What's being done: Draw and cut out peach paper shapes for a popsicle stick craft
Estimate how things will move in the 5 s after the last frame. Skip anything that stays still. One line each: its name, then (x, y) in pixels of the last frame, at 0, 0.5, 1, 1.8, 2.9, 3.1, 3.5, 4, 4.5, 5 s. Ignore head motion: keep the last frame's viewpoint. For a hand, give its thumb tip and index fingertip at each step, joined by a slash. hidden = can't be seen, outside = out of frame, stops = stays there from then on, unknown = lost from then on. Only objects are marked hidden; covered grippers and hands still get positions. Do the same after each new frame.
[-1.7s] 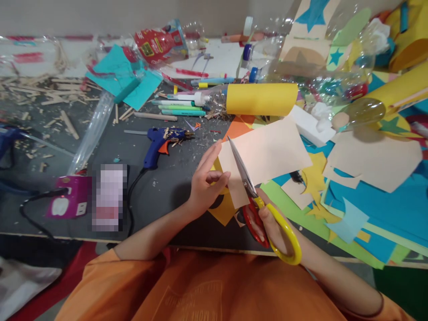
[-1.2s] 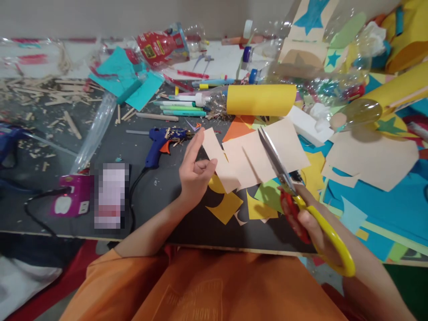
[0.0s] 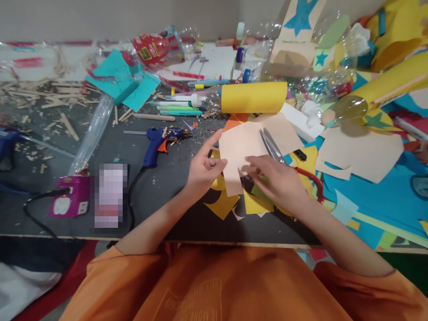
small peach paper strip: (231, 168) (228, 153) (242, 137) (230, 151) (231, 157) stops
left hand: (230, 159)/(222, 129) (222, 155)/(214, 128) (225, 163)/(225, 144) (222, 154)/(220, 145) (222, 154)/(223, 150) (222, 154)/(222, 149) (224, 154)/(223, 151) (223, 154)/(222, 151) (225, 152)/(222, 155) (222, 154)/(217, 156)
right hand: (252, 171)/(242, 164) (240, 151)/(238, 158) (255, 142)/(253, 152) (249, 143)/(248, 149) (238, 155)/(243, 160) (238, 155)/(244, 160) (238, 155)/(244, 160) (238, 156)/(243, 160) (241, 152)/(246, 159) (241, 152)/(246, 159)

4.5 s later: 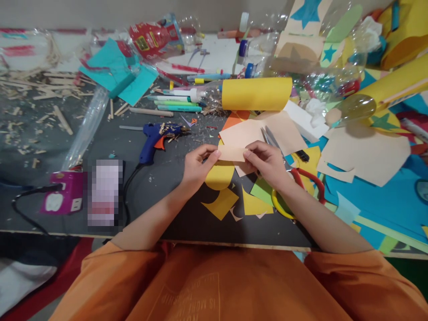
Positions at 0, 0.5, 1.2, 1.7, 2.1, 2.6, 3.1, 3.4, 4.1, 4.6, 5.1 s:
large peach paper sheet: (259, 136) (259, 136) (259, 136) (270, 134) (275, 128) (278, 137) (260, 134) stops
small peach paper strip: (231, 154) (232, 155) (232, 155) (216, 138) (213, 136) (212, 133) (214, 124) (224, 129) (197, 141) (218, 152) (235, 162)
black pen: (302, 155) (302, 155) (302, 155) (302, 155) (302, 155) (302, 155) (310, 152) (316, 151) (334, 150) (301, 158) (257, 138)
yellow paper shape with popsicle sticks: (221, 175) (221, 175) (221, 175) (221, 175) (221, 175) (221, 175) (221, 175) (220, 171) (199, 172) (189, 174) (189, 174)
left hand: (224, 151)/(220, 154) (221, 153)/(215, 154) (218, 153)/(224, 153) (201, 142)/(205, 140) (199, 141)/(204, 138) (197, 143)/(202, 136) (205, 151)/(206, 128) (227, 164)/(225, 135) (207, 179)/(195, 148) (228, 181)/(234, 167) (238, 179)/(238, 164)
right hand: (241, 152)/(246, 158) (241, 151)/(246, 158) (243, 151)/(245, 158) (249, 155)/(241, 139) (270, 142)/(254, 135) (240, 168)/(231, 157) (304, 152)/(302, 142) (294, 154)/(294, 137) (329, 175)/(333, 152) (301, 170)/(293, 157) (251, 150)/(247, 144)

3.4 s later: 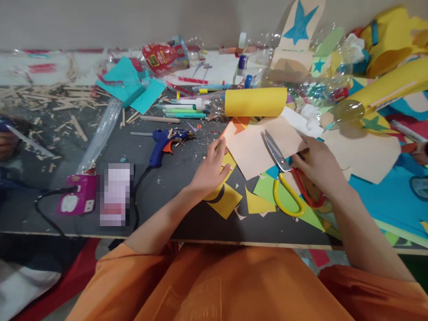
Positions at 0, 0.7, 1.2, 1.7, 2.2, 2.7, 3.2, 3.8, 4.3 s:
small peach paper strip: (227, 133) (203, 143) (222, 154) (238, 163) (236, 159) (237, 158) (240, 162) stops
black pen: (313, 151) (328, 149) (298, 157) (258, 140) (248, 142) (249, 139) (260, 146) (252, 147) (253, 147)
yellow paper shape with popsicle sticks: (225, 171) (205, 172) (196, 175) stops
left hand: (231, 165)/(228, 138) (212, 179)/(201, 150) (232, 181)/(238, 168) (241, 179)/(240, 165) (239, 180)/(240, 164) (238, 180)/(241, 164) (244, 189)/(245, 172) (245, 192)/(246, 173) (246, 193)/(246, 175)
right hand: (293, 155)/(292, 139) (326, 172)/(328, 151) (300, 168)/(292, 156) (253, 151)/(249, 145) (244, 156)/(238, 143) (245, 157)/(240, 141) (252, 149)/(249, 152) (245, 159)/(247, 159) (247, 157)/(249, 160)

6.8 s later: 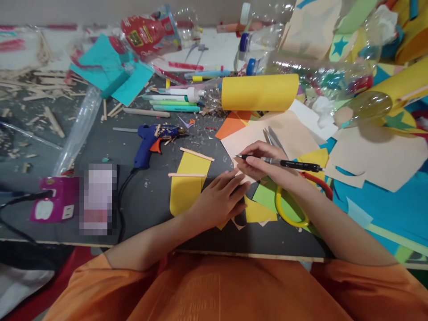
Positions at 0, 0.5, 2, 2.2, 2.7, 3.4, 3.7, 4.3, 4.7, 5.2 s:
black pen: (280, 162) (278, 170) (278, 172) (275, 173) (278, 171) (281, 168) (283, 167) (292, 164) stops
right hand: (243, 158)/(242, 157) (241, 167)/(244, 167) (241, 167)/(243, 171) (239, 169)/(242, 174) (243, 165)/(245, 170) (247, 164)/(250, 169) (248, 163)/(251, 168) (254, 157)/(257, 163) (250, 155)/(251, 160) (250, 148)/(246, 151)

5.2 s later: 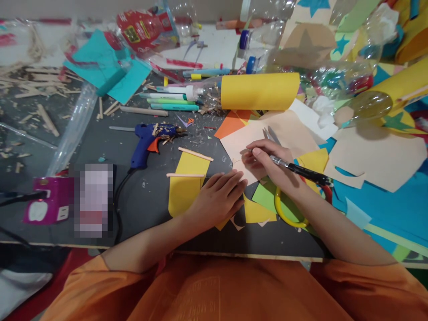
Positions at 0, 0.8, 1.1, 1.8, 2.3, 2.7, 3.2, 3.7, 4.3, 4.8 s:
black pen: (290, 167) (294, 165) (289, 163) (282, 164) (284, 165) (287, 159) (284, 158) (284, 158) (284, 158) (293, 160)
right hand: (250, 148)/(245, 151) (258, 144)/(250, 147) (247, 154)/(249, 159) (248, 149)/(244, 155) (249, 149)/(243, 150) (250, 155)/(248, 161) (251, 158)/(247, 164) (252, 157)/(250, 166) (252, 157)/(251, 166) (254, 150)/(250, 158)

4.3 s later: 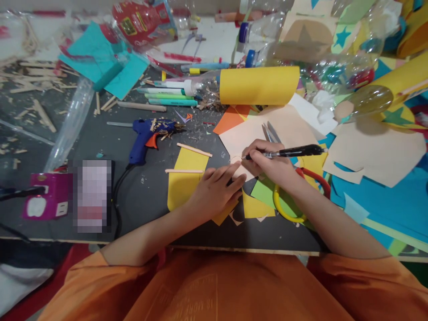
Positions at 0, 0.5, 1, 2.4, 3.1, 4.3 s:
small peach paper strip: (237, 161) (237, 161) (237, 161) (236, 168) (234, 173) (223, 161)
black pen: (283, 153) (292, 156) (225, 129) stops
left hand: (238, 189)/(245, 177) (236, 187)/(244, 177) (235, 185)/(240, 178) (240, 170)/(243, 177) (242, 175)/(244, 178) (226, 162)/(221, 174)
right hand: (251, 153)/(249, 161) (253, 145)/(249, 153) (248, 150)/(241, 141) (241, 150)/(245, 159) (237, 157)/(245, 165) (291, 192)/(291, 173)

